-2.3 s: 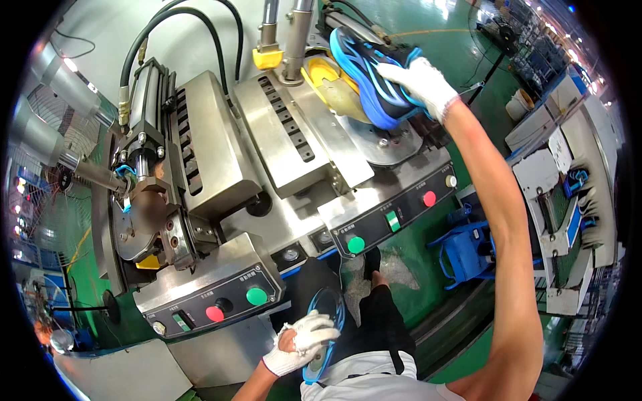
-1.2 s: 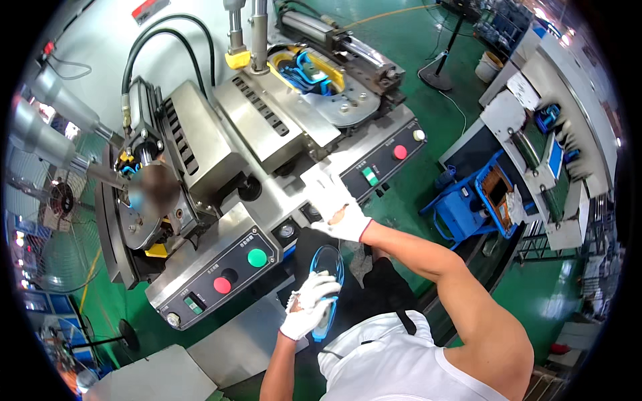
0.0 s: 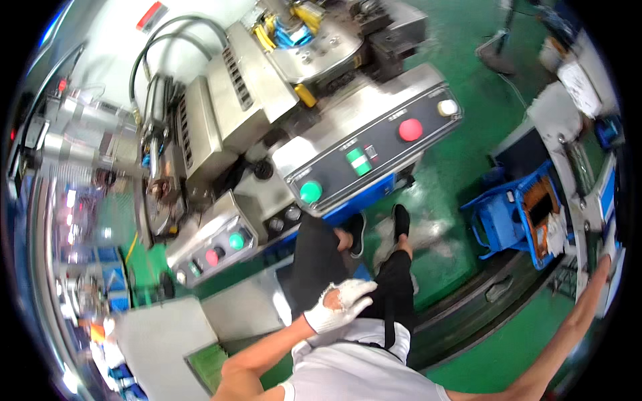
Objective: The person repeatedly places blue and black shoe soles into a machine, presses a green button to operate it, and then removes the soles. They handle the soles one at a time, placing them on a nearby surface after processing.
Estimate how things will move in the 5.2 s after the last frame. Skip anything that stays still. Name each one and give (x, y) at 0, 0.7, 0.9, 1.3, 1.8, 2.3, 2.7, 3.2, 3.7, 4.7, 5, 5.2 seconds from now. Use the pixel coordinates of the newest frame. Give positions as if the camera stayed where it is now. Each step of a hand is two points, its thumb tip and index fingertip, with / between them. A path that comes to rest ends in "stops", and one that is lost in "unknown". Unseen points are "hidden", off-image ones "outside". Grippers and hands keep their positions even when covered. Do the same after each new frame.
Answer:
blue and black sneaker: (180, 165) (180, 165) (180, 165) (180, 165) (180, 165) (180, 165) (180, 165) (180, 165) (189, 171) (246, 313) stops
blue and black sneaker: hidden (243, 386) (243, 386) (262, 387) (260, 371) (260, 349) (242, 330) (268, 289) (324, 276) (185, 158) (206, 148) (206, 151)
left hand: (370, 303)/(374, 288) (281, 373)/(275, 372) (264, 388)/(255, 386) (254, 387)/(257, 391) (253, 374)/(253, 382) (253, 346)/(253, 348) (220, 317)/(225, 315) (180, 227)/(165, 214) (188, 158)/(173, 158) (252, 329)/(234, 324) stops
right hand: (595, 230)/(600, 230) (419, 239)/(427, 216) (421, 224)/(426, 201) (458, 197)/(465, 179) (432, 235)/(438, 213) (270, 328)/(261, 306) (249, 352)/(242, 317) (278, 310)/(276, 279) (328, 307)/(338, 275) (167, 159)/(174, 156) (193, 152)/(199, 141) (189, 152)/(196, 141)

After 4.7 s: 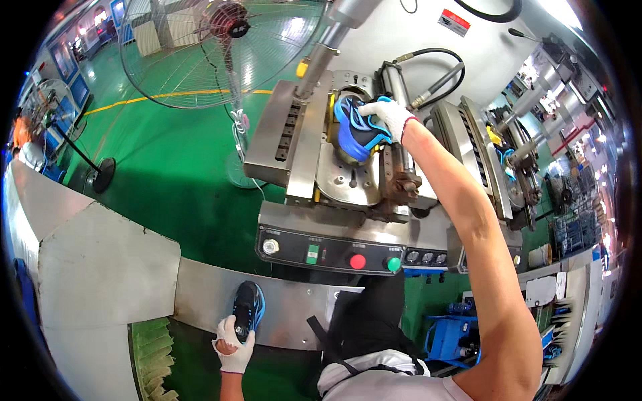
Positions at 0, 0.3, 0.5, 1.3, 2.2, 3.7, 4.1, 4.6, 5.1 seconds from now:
blue and black sneaker: (248, 310) (244, 307) (243, 308) (295, 322) (515, 361) hidden hidden hidden (551, 353)
blue and black sneaker: (361, 127) (354, 132) (350, 134) (377, 102) stops
blue and black sneaker: hidden hidden hidden hidden hidden outside outside (240, 386) (363, 327)
left hand: (251, 334)/(232, 317) (247, 334)/(228, 316) (246, 335)/(227, 316) (272, 309)/(270, 304) (478, 358)/(495, 352) outside outside (237, 386)/(226, 385) (371, 333)/(373, 330)
right hand: (359, 111)/(361, 116) (351, 125)/(359, 122) (349, 121)/(355, 118) (363, 299)/(376, 258) (500, 385)/(500, 375) (434, 288)/(441, 269) (438, 278)/(442, 260) (398, 316)/(396, 294) (358, 345)/(360, 329)

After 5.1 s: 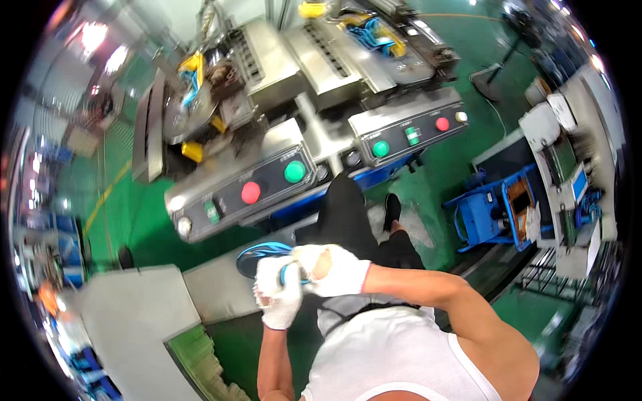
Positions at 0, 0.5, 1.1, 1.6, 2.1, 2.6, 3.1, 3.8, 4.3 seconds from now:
blue and black sneaker: (373, 35) (373, 35) (378, 26) (363, 215) (339, 216) (343, 224) (418, 217) (576, 165) hidden
blue and black sneaker: (273, 263) (454, 191) (454, 181) (413, 32) (375, 42) (379, 16) stops
left hand: (293, 265)/(293, 261) (379, 33)/(357, 16) (370, 2)/outside (350, 233)/(374, 214) (333, 246)/(347, 234) (339, 245)/(350, 231) (404, 216)/(415, 204) (448, 248)/(459, 231) (303, 267)/(296, 264)
right hand: (301, 280)/(296, 263) (457, 221)/(452, 205) (456, 215)/(459, 206) (425, 36)/(433, 39) (367, 38)/(381, 33) (352, 142)/(360, 108) (402, 258)/(433, 214) (564, 177)/(569, 168) (523, 163)/(531, 158)

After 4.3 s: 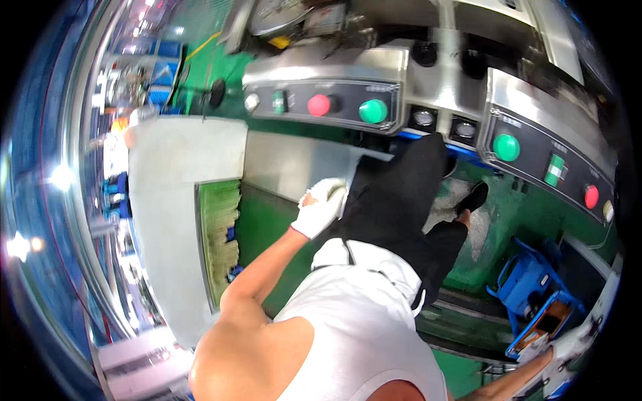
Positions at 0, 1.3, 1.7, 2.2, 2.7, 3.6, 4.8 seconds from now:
blue and black sneaker: outside outside outside outside outside (207, 141) (249, 170)
blue and black sneaker: (231, 234) (236, 233) (252, 226) (270, 200) (422, 162) (266, 5) outside
left hand: (342, 195)/(340, 188) (236, 225)/(233, 225) (254, 230)/(246, 230) (282, 203)/(286, 174) outside (247, 160)/(233, 149) (276, 180)/(272, 171)
right hand: (581, 306)/(588, 311) (530, 282)/(548, 277) (505, 268)/(518, 260) (326, 187)/(317, 184) (427, 215)/(449, 164) (320, 12)/(325, 7) (347, 137)/(344, 94)

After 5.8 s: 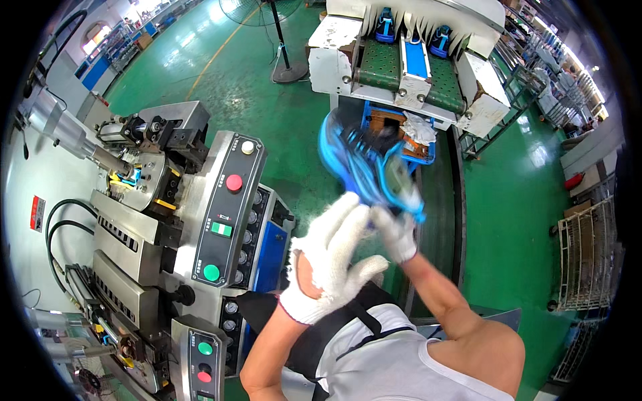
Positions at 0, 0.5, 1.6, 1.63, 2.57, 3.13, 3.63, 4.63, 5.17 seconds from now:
blue and black sneaker: (369, 165) (390, 50) hidden hidden (383, 37) stops
blue and black sneaker: (128, 177) (128, 177) (128, 177) (128, 177) (128, 177) (128, 177) (156, 188) (261, 338) (260, 335)
blue and black sneaker: hidden hidden outside outside outside (282, 298) (328, 242) (140, 180) (152, 185)
left hand: (373, 262)/(357, 213) (312, 331)/(295, 321) outside outside outside (248, 292)/(211, 268) (139, 179)/(134, 175) (284, 358)/(280, 345) (285, 356)/(281, 340)
right hand: (368, 207)/(376, 181) (388, 72)/(384, 57) (294, 216)/(278, 197) (294, 214)/(281, 195) outside/(280, 397) (301, 295)/(291, 271) (349, 253)/(367, 254) (131, 175)/(143, 162) (149, 195)/(155, 175)

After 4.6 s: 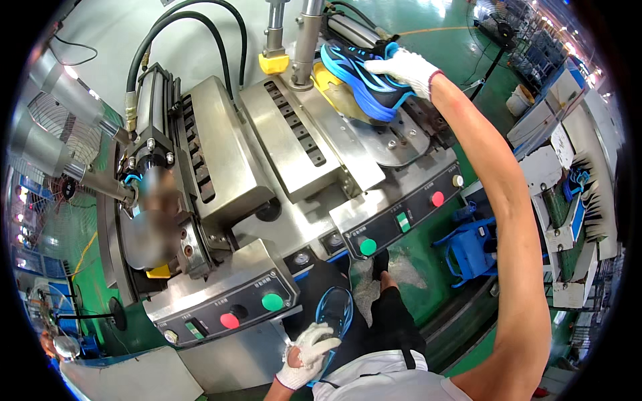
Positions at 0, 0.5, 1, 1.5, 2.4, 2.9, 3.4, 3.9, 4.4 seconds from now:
blue and black sneaker: (331, 326) (330, 321) (333, 327) (476, 305) hidden hidden hidden hidden hidden
blue and black sneaker: (365, 80) (351, 92) (360, 76) stops
blue and black sneaker: hidden hidden hidden hidden hidden outside outside outside (253, 397)
left hand: (324, 352)/(339, 342) (324, 349)/(339, 337) (333, 334)/(345, 323) (481, 328)/(506, 322) (353, 341)/(349, 336) outside outside outside (239, 393)/(226, 364)
right hand: (363, 66)/(371, 67) (338, 95)/(354, 85) (340, 265)/(346, 223) (451, 346)/(496, 317) (574, 247)/(569, 254) (419, 275)/(427, 260) (443, 247)/(445, 232) (435, 271)/(438, 254) (288, 366)/(281, 361)

